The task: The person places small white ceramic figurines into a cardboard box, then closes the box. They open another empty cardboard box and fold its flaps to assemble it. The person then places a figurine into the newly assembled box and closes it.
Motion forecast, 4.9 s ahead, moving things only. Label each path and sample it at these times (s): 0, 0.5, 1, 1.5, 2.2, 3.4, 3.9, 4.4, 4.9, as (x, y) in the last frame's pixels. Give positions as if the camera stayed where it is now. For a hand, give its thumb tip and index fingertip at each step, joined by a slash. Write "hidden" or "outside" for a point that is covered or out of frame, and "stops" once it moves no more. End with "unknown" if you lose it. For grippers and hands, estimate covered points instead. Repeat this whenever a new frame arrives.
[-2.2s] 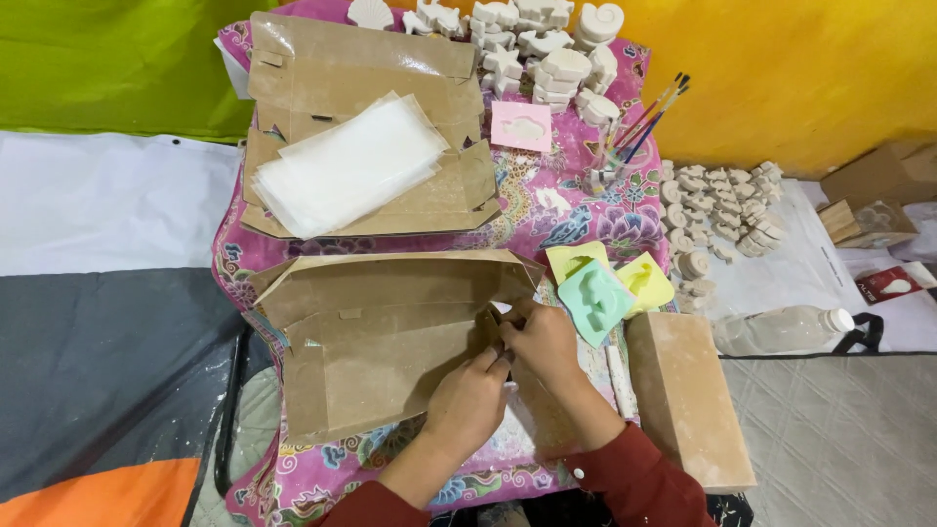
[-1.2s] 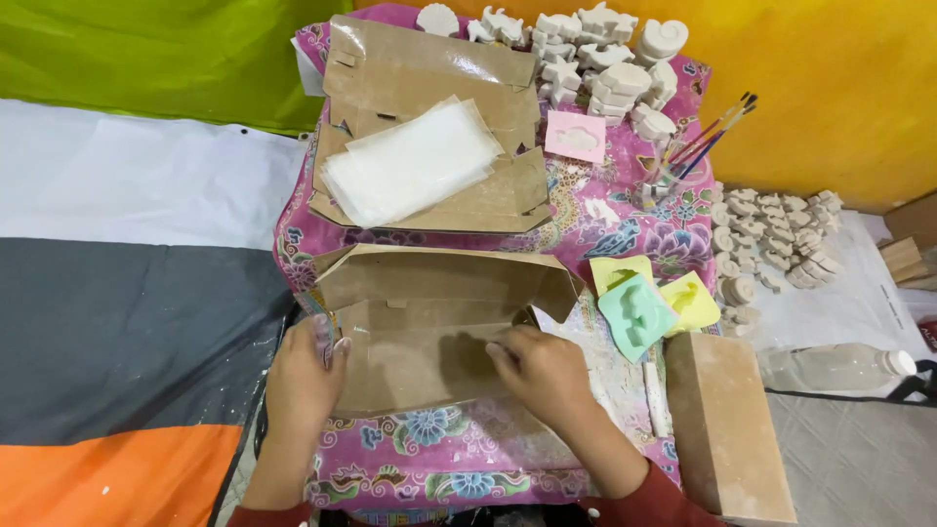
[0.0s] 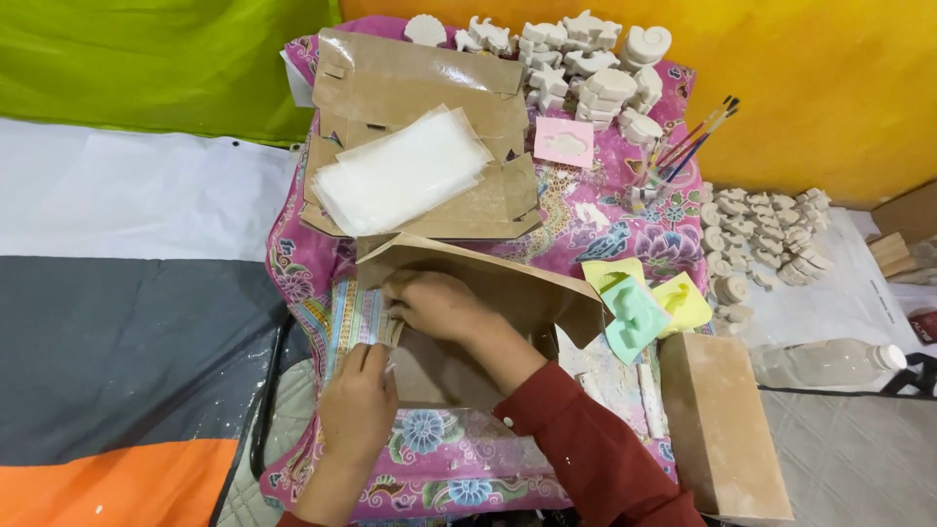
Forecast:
brown cardboard box with hinged lid: (476, 319) (479, 327) (481, 319) (478, 334) (476, 335) (475, 342) (474, 345) (464, 364) (476, 352)
left hand: (381, 378)/(384, 359) (392, 367)/(383, 362) (391, 369)/(389, 358) (389, 365)/(384, 370) (380, 387)/(356, 373) (388, 404)/(380, 371) (387, 398)/(383, 375) (382, 392)/(367, 362) (388, 359)/(364, 307)
right hand: (393, 313)/(393, 312) (417, 323)/(403, 328) (416, 333)/(409, 328) (393, 339)/(396, 337) (377, 365)/(393, 346) (396, 369)/(396, 381) (395, 369)/(400, 376) (418, 398)/(421, 405) (545, 384)/(544, 376)

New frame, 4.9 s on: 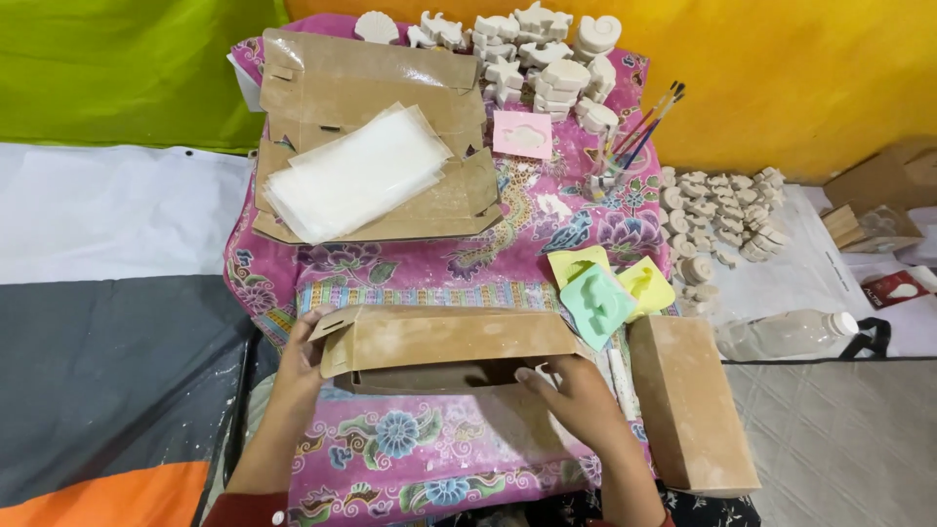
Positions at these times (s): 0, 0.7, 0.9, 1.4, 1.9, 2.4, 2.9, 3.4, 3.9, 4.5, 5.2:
brown cardboard box with hinged lid: (447, 348) (443, 353) (442, 351) (450, 344) (426, 319) (413, 318) (413, 323) (407, 324) (412, 319) (412, 314) (409, 325)
left hand: (358, 362)/(330, 311) (495, 424)/(483, 410) (531, 420)/(524, 382) (526, 415)/(507, 351) (493, 371)/(447, 317) (493, 377)/(460, 405) (501, 377)/(495, 384) (501, 377)/(488, 387) (502, 375)/(492, 384) (500, 376)/(496, 369) (502, 385)/(506, 365)
right hand: (516, 374)/(515, 366) (564, 345)/(562, 341) (568, 342)/(567, 334) (549, 321)/(557, 281) (518, 360)/(535, 344) (517, 383)/(520, 355) (502, 391)/(517, 364) (522, 372)/(518, 351) (522, 361)/(515, 355) (522, 371)/(523, 367) (514, 378)/(513, 372)

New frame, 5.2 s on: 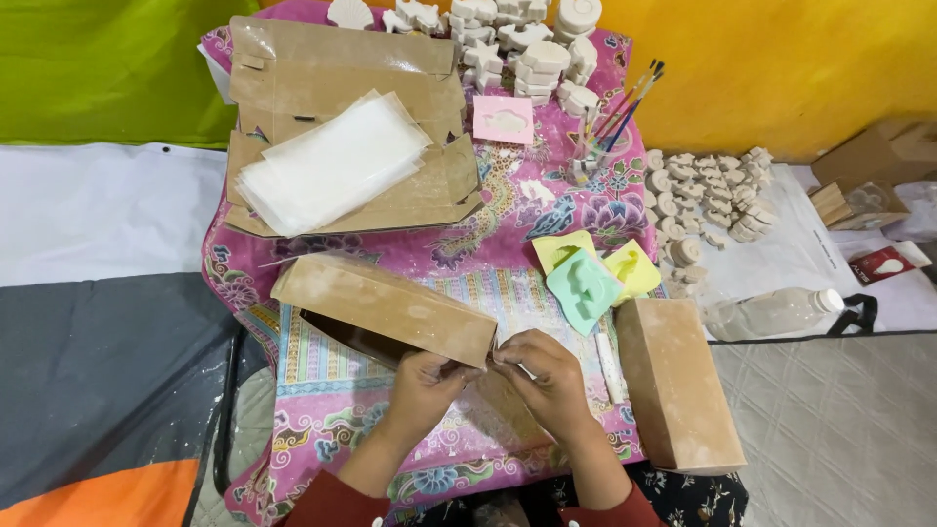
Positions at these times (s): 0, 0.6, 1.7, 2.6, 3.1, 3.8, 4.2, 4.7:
brown cardboard box with hinged lid: (388, 315) (408, 325) (434, 289) (454, 292) (458, 289) (455, 286) stops
left hand: (484, 372)/(488, 352) (437, 375)/(430, 352) (334, 294)/(329, 249) (351, 314)/(354, 294) (352, 308)/(357, 302) (363, 302)/(356, 305) stops
right hand: (496, 364)/(495, 358) (530, 333)/(533, 331) (530, 265)/(528, 216) (370, 320)/(382, 313) (386, 316)/(401, 319) (378, 314)/(398, 317) (374, 311)/(390, 317) (377, 308)/(389, 312)

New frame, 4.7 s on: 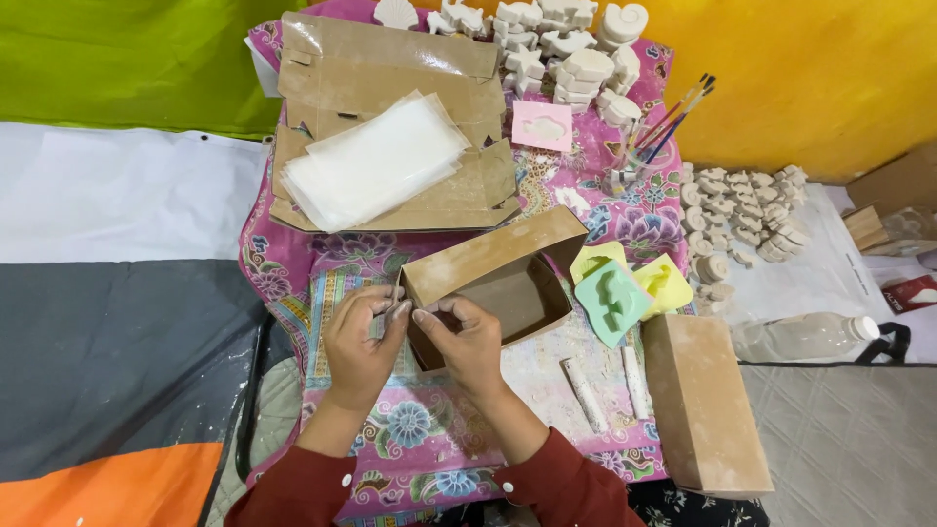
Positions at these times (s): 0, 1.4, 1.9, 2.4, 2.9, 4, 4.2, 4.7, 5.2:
brown cardboard box with hinged lid: (490, 285) (493, 285) (492, 284) (493, 289) (495, 295) (496, 310) (498, 310) (491, 303) (492, 291)
left hand: (405, 299)/(392, 310) (410, 301)/(402, 301) (409, 298)/(398, 297) (404, 299)/(400, 300) (396, 298)/(393, 297) (414, 317)/(397, 300) (416, 314)/(394, 273) (400, 287)/(399, 235) (399, 267)/(397, 225)
right hand: (412, 309)/(423, 314) (425, 310)/(434, 319) (412, 310)/(426, 309) (414, 313)/(427, 313) (421, 314)/(429, 319) (412, 320)/(425, 284) (435, 353)/(441, 324) (596, 332)/(616, 289) (573, 291)/(572, 284)

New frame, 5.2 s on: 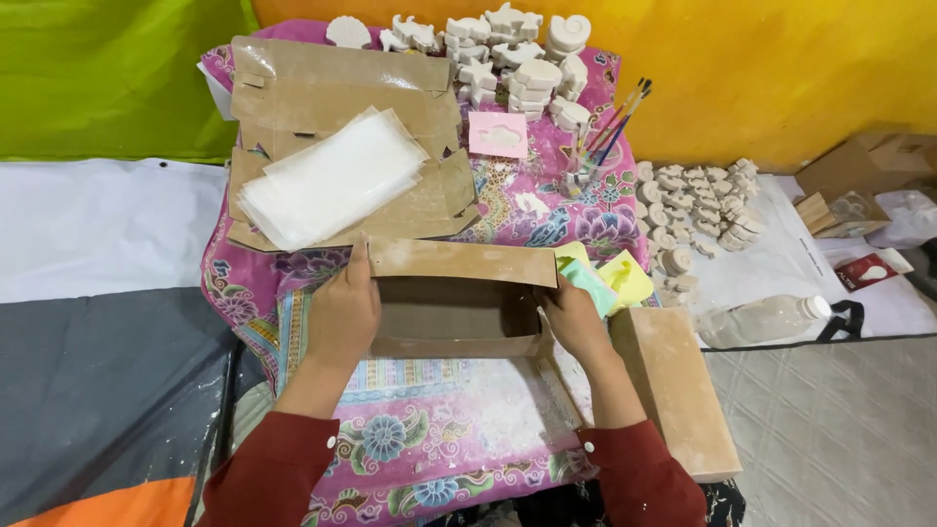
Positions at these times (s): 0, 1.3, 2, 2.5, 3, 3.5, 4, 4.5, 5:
brown cardboard box with hinged lid: (460, 297) (450, 305) stops
left hand: (365, 280)/(359, 239) (381, 281)/(373, 271) (358, 272)/(363, 282) (376, 298)/(319, 279) (518, 377)/(491, 326) (522, 378)/(489, 317) (518, 380)/(484, 310) (515, 382)/(483, 310) (456, 351)/(446, 325)
right hand: (539, 292)/(538, 285) (520, 285)/(518, 278) (518, 268)/(521, 257) (496, 285)/(510, 270) (498, 280)/(505, 269) (488, 292)/(493, 271) (491, 304)/(499, 275) (489, 303)/(498, 274) (508, 302)/(525, 265)

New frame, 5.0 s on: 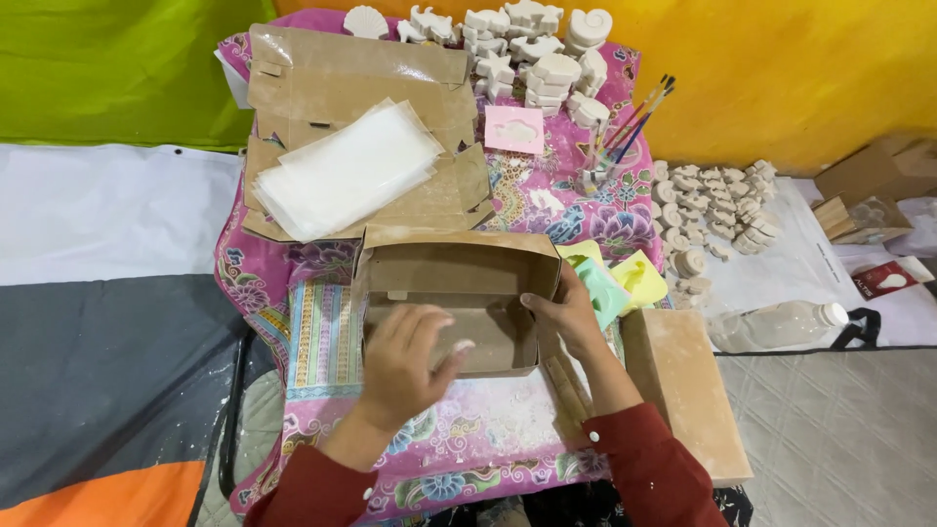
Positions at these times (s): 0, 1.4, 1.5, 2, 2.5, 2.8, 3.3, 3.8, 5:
brown cardboard box with hinged lid: (454, 302) (451, 304) (453, 303) (452, 304) (453, 318) (453, 313) (454, 325) (454, 340) (442, 304)
left hand: (466, 347)/(456, 320) (508, 364)/(492, 319) (500, 358)/(490, 322) (366, 306)/(326, 277) (361, 330)/(350, 268) (363, 317)/(350, 250) (365, 325)/(374, 274) (356, 370)/(373, 326) (359, 268)/(365, 271)
right hand: (519, 299)/(537, 263) (499, 300)/(509, 275) (499, 299)/(510, 274) (545, 299)/(557, 266) (541, 329)/(560, 275) (547, 320)/(578, 260) (548, 329)/(553, 281) (551, 369)/(551, 332) (534, 252)/(528, 249)

